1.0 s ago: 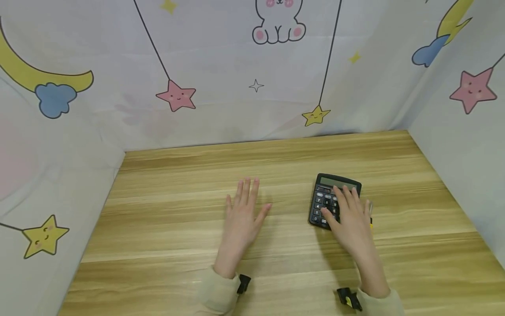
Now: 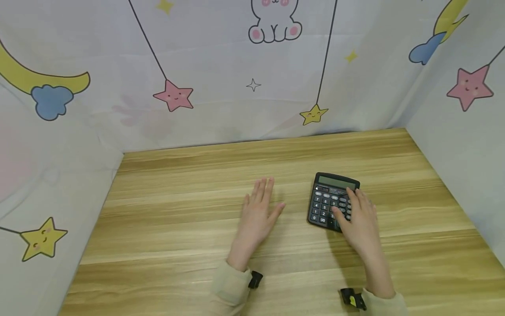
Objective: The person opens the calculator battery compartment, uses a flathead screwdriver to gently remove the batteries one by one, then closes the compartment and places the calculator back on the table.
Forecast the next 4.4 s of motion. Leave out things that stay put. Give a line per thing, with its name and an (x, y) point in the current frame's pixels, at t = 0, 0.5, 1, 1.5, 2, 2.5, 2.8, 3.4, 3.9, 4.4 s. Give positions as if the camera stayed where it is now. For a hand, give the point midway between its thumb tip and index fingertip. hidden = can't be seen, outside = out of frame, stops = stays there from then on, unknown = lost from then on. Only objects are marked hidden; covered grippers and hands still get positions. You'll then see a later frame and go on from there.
right hand: (335, 196) (339, 195) (345, 195) (346, 196) (346, 195) (346, 196) (346, 195) (345, 195) (344, 195) (349, 195)

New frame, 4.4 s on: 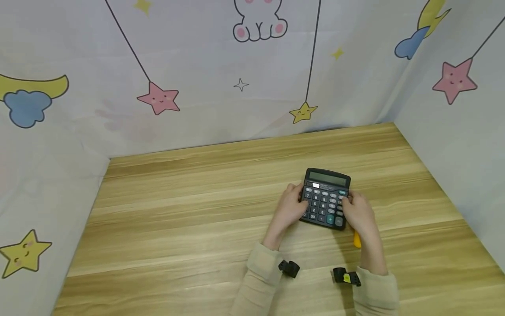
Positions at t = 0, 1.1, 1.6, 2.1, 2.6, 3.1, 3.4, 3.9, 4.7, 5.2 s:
black calculator: (324, 198) (326, 193) (328, 190) (330, 189) (332, 188) stops
left hand: (299, 191) (298, 187) (299, 186) (300, 185) (303, 185) (304, 184) (304, 183) (306, 182) (308, 179) (310, 180)
right hand: (341, 193) (343, 187) (344, 186) (349, 181) (355, 178) (356, 179) (357, 180) (359, 180) (362, 178) (356, 182)

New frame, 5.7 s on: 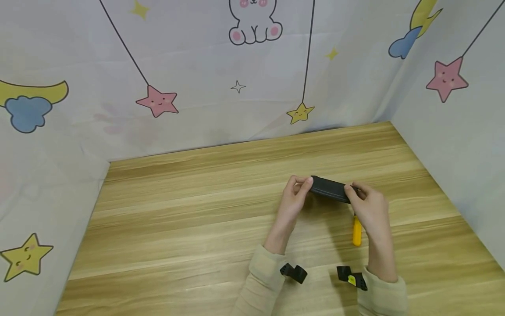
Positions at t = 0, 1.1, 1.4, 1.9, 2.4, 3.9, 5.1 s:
black calculator: (329, 190) (327, 194) (326, 195) stops
black battery cover: hidden (334, 191) (333, 194) (331, 197) (331, 199) (328, 203) (327, 202)
left hand: (306, 180) (306, 189) (305, 191) stops
right hand: (343, 182) (334, 189) (332, 191) (330, 194) (329, 195) (329, 198) (320, 196)

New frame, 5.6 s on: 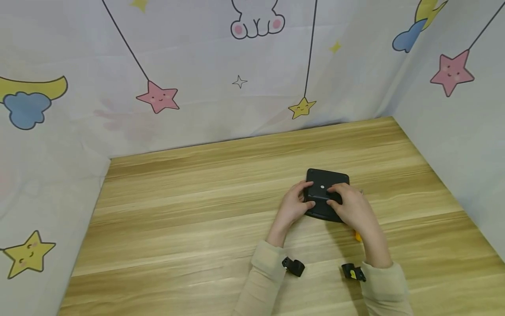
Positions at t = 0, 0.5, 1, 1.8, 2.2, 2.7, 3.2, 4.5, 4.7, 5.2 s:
black battery cover: (330, 198) (329, 197) (329, 197) (330, 197) (330, 197) (330, 197) (330, 197) (332, 206) (331, 212) (327, 222)
right hand: (322, 196) (322, 196) (322, 196) (324, 196) (324, 196) (324, 196) (322, 196) (326, 203) (325, 207) (322, 216)

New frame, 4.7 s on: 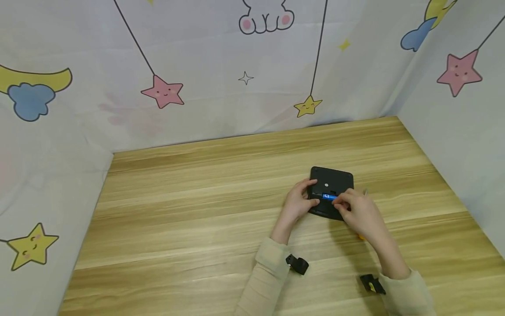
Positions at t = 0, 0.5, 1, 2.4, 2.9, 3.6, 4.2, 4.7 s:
black battery cover: (335, 210) (331, 220) (327, 227) stops
right hand: (329, 205) (325, 214) (322, 219) (319, 220) (319, 219) (330, 214) (342, 212) (351, 212)

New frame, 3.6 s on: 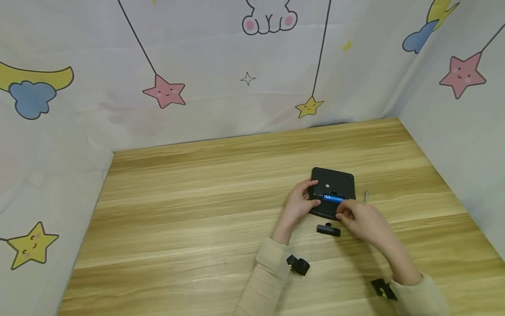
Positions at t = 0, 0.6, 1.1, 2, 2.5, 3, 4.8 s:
yellow-handled screwdriver: (366, 198) (366, 198) (366, 198) (364, 220) (363, 219) (363, 218) (368, 208)
right hand: (331, 215) (344, 213) (353, 213) (359, 216) (358, 220) (358, 220) (363, 211)

